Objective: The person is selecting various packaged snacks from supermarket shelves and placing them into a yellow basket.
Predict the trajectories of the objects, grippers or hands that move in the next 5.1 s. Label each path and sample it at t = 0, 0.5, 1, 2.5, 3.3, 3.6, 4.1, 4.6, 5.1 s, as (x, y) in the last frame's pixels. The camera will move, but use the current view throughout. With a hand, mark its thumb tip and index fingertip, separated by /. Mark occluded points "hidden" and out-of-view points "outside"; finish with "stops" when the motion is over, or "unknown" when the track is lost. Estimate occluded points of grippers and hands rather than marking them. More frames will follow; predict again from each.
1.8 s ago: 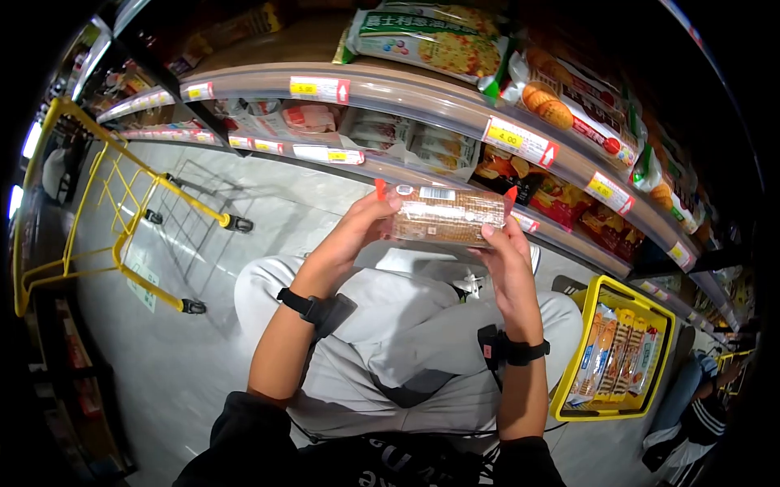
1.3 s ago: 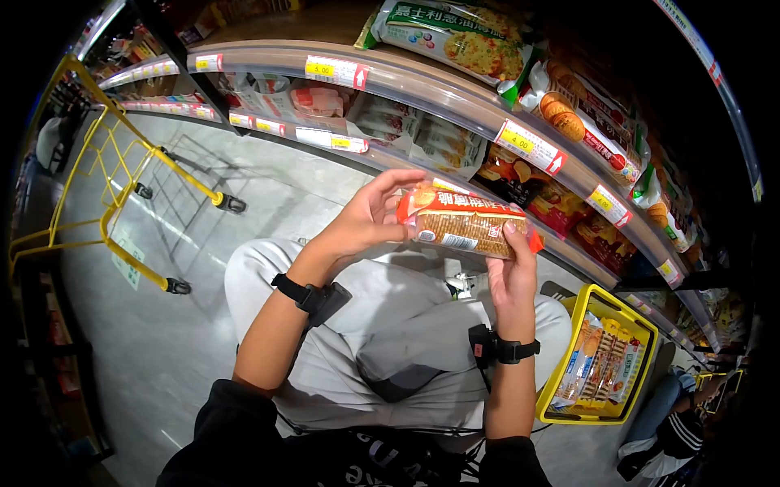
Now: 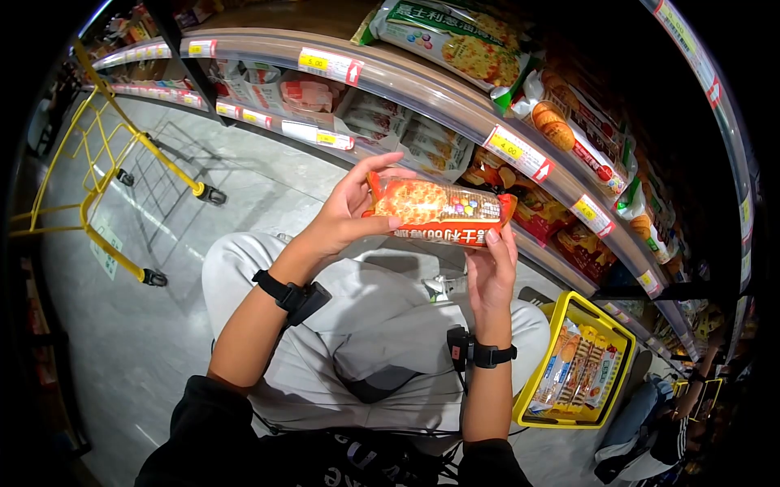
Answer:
red-orange cracker packet: (439, 212) (439, 211) (440, 211) (406, 191) (432, 208) (433, 207) (432, 209) (429, 203) (428, 202)
left hand: (403, 221)/(403, 151) (401, 220)/(405, 159) (402, 221)/(407, 163) (379, 190)/(380, 161) (360, 165)/(394, 170) (365, 164)/(398, 172) (361, 162)/(396, 170) (359, 157)/(397, 166) (358, 155)/(396, 165)
right hand: (492, 228)/(489, 197) (491, 227)/(489, 196) (492, 228)/(489, 198) (478, 228)/(463, 202) (499, 225)/(482, 211) (501, 222)/(483, 215) (506, 225)/(479, 216) stops

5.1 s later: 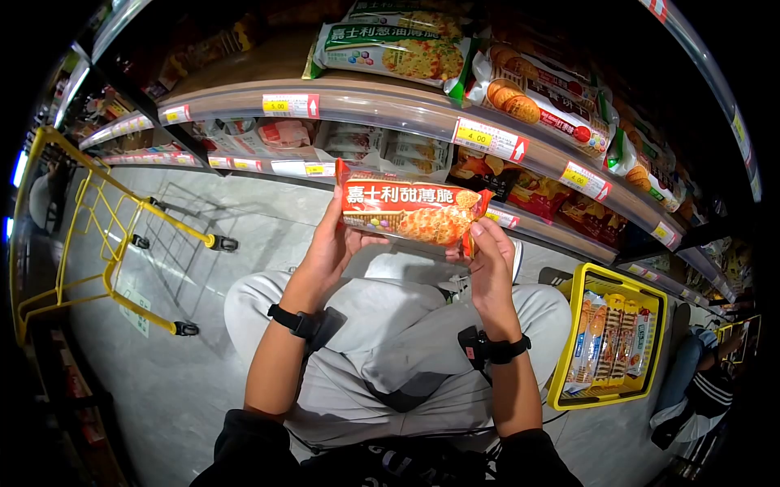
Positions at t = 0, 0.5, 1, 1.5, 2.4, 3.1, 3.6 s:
red-orange cracker packet: (411, 211) (407, 210) (408, 208) (406, 208) (405, 207) (402, 206) (395, 204)
right hand: (476, 221)/(462, 212) (479, 224)/(464, 214) (477, 222)/(468, 218) (471, 224)/(462, 227) (467, 224)/(461, 228) (461, 227)/(455, 231) (461, 229)/(457, 234)

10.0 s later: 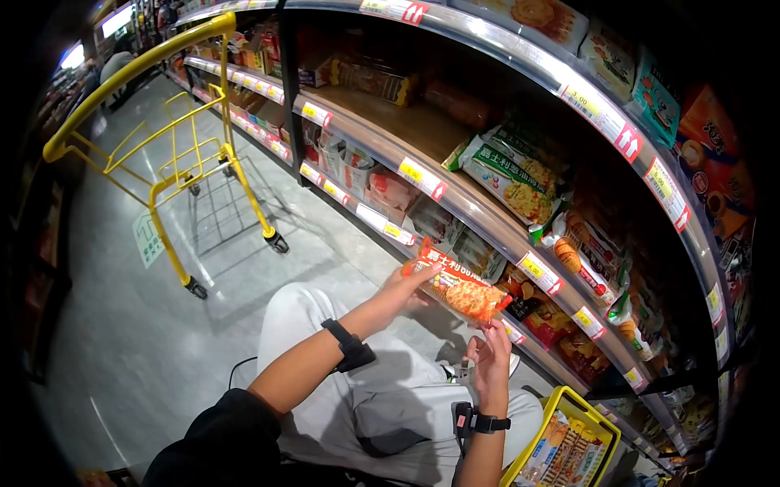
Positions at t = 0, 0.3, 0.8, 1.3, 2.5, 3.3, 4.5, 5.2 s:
right hand: (492, 327)/(484, 318) (497, 320)/(481, 315) (499, 320)/(487, 315) (495, 327)/(490, 322) (492, 329)/(491, 329) (499, 324)/(486, 322) (482, 332)/(488, 309) (486, 329)/(508, 312)

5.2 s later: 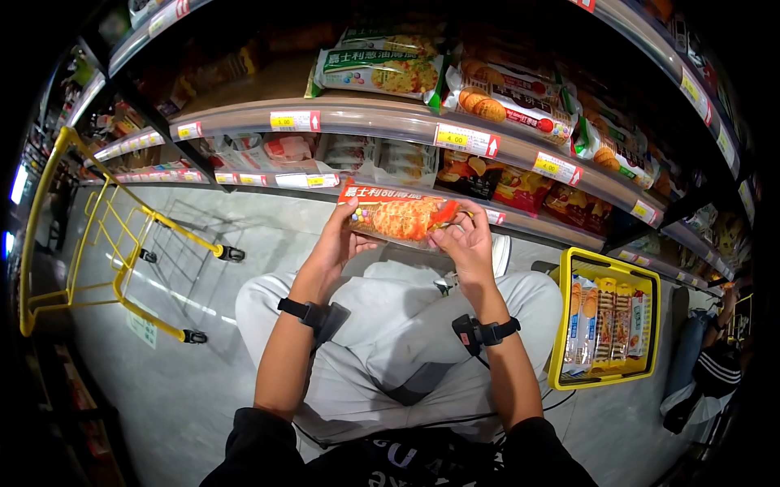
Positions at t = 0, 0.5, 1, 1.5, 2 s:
red-orange cracker packet: (395, 213) (397, 212) (395, 210) (388, 206) (384, 201)
left hand: (352, 193)/(374, 203) (352, 193)/(374, 204) (353, 192)/(375, 206) (348, 192)/(366, 200) (343, 188)/(358, 193)
right hand: (433, 229)/(452, 198) (435, 226)/(453, 193) (437, 225)/(451, 197) (438, 222)/(453, 201) (444, 221)/(434, 217)

